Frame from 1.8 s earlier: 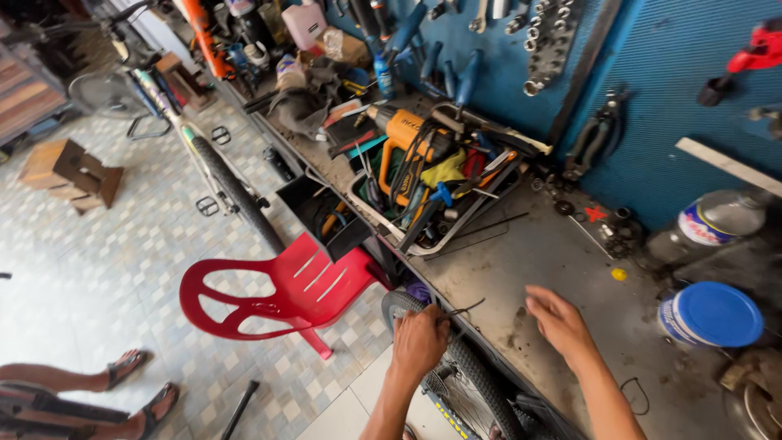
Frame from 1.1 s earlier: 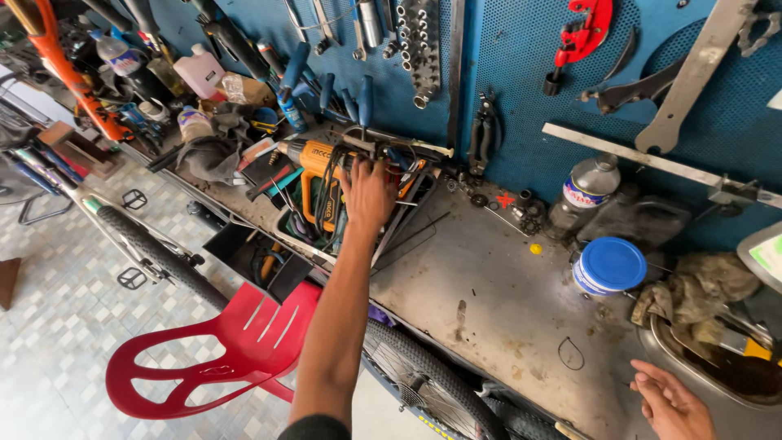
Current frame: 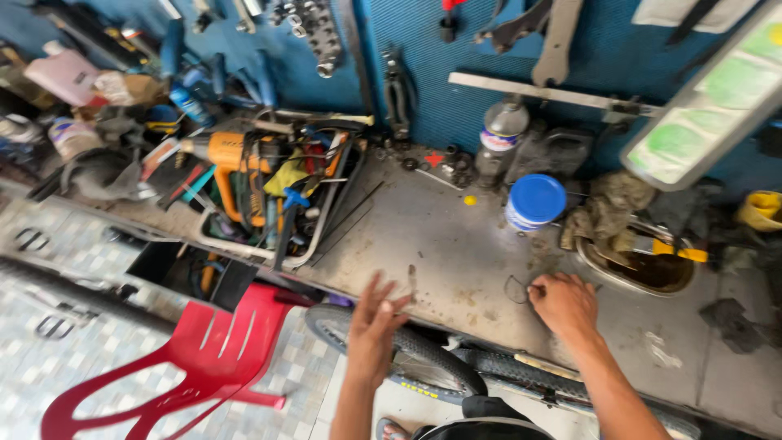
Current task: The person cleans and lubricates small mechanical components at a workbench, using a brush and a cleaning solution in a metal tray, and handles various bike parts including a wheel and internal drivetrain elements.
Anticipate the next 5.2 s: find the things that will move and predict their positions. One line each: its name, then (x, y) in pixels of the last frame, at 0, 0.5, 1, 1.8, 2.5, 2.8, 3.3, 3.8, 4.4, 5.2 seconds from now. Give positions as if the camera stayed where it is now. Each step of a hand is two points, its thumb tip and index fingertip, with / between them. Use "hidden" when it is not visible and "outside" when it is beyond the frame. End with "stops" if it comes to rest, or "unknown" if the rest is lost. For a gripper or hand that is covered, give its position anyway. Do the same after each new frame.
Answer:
dirty olive rag: (605, 210) (605, 210) (605, 210) (605, 210) (605, 210) (618, 204) (647, 173) (608, 271) (502, 284) (502, 284)
looped black zip tie: (517, 290) (520, 280) (397, 236) hidden hidden hidden hidden hidden hidden hidden
long black zip tie: hidden hidden hidden hidden (595, 273) (595, 273) (595, 273) (584, 273) (573, 272) (438, 264)
left hand: (385, 301)/(390, 287) (370, 317)/(390, 316) (323, 373)/(339, 364) (362, 347)/(376, 345) (527, 303)/(535, 306) (540, 305)/(547, 308) (503, 322)/(510, 324) (491, 335)/(499, 337) (477, 332)/(484, 334) (456, 281)/(470, 282)
right hand: (530, 288)/(537, 284) (522, 282)/(531, 264) (398, 235)/(403, 214) (509, 331)/(522, 295) (713, 224)/(721, 214) (636, 212)/(657, 184) (681, 167)/(688, 164) (639, 270)/(646, 258) (585, 295)/(592, 290) (573, 261)/(580, 256)

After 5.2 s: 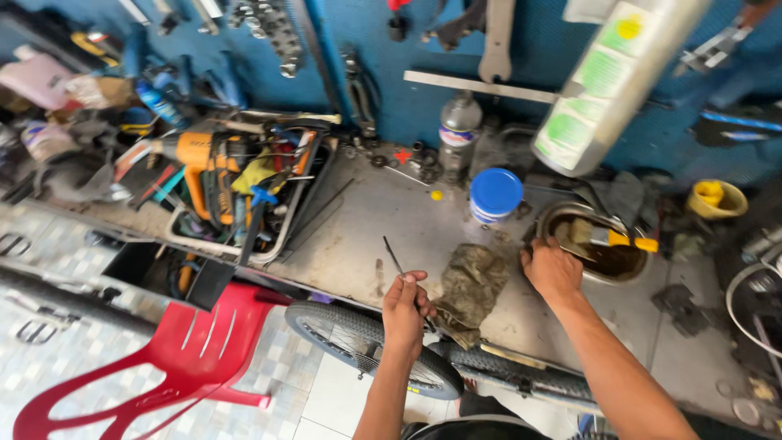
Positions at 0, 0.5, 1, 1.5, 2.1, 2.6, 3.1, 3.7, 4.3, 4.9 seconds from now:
long black zip tie: (396, 262) (362, 264) (275, 264) (303, 256) hidden hidden hidden hidden hidden hidden
small bright blue T-handle hex key: (263, 197) (263, 197) (263, 197) (263, 197) (263, 197) (263, 197) (251, 186) (525, 180) hidden hidden
left hand: (412, 277)/(425, 277) (365, 274)/(384, 270) (285, 278)/(303, 269) (273, 269)/(273, 265) (180, 232)/(167, 217) (172, 255)/(176, 248) (210, 239)/(213, 234) (403, 225)/(405, 219) (439, 221)/(438, 215) (329, 225)/(330, 222)
right hand: (529, 254)/(536, 249) (453, 247)/(461, 245) (331, 340)/(320, 322) (315, 264)/(310, 248) (270, 165)/(271, 172) (279, 129)/(292, 128) (244, 195)/(248, 180) (531, 182)/(552, 165) (703, 79)/(732, 73) (467, 191)/(483, 182)

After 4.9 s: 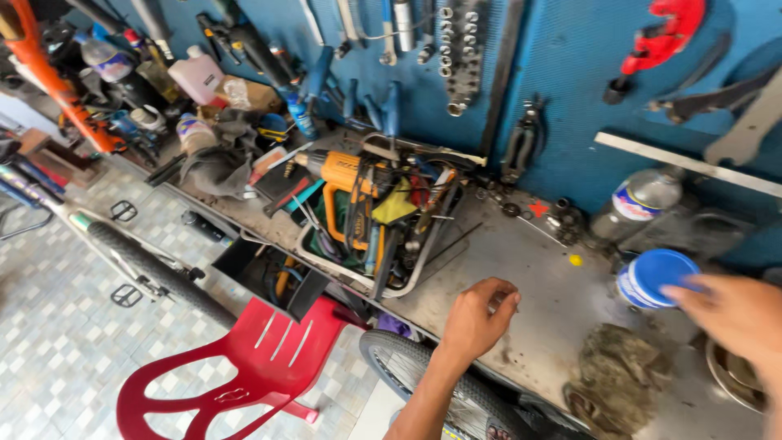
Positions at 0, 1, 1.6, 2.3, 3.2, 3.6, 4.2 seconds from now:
large dark blue T-handle hex wrench: (392, 110) (392, 110) (464, 115) outside outside outside hidden
left hand: (517, 298)/(512, 292) (363, 328)/(362, 323) (405, 300)/(404, 293) (695, 364)/(689, 360) outside outside (721, 406)/(703, 390)
right hand: (665, 291)/(680, 283) (421, 150)/(430, 142) (481, 132)/(489, 130) (775, 367)/(757, 341) outside outside unknown

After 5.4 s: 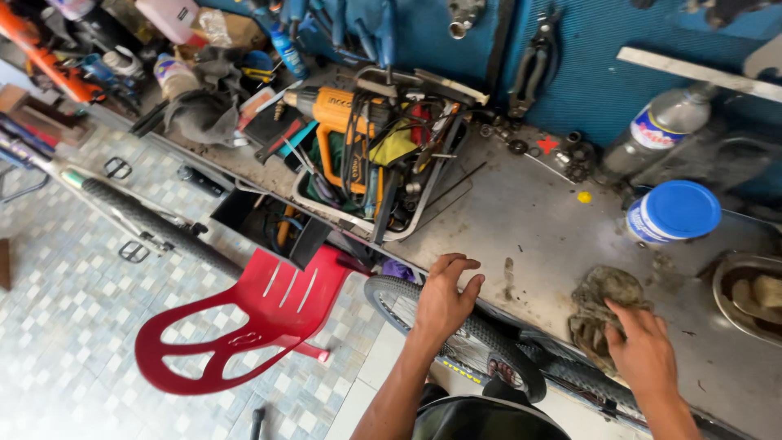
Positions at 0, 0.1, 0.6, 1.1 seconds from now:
dirty olive rag: (604, 312) (575, 291) (484, 228) (602, 254)
left hand: (478, 278)/(473, 264) (468, 279)/(463, 266) (459, 276)/(459, 268) (433, 300)/(434, 294)
right hand: (606, 327)/(607, 297) (576, 305)/(573, 282) (509, 246)/(507, 224) (622, 277)/(630, 271)

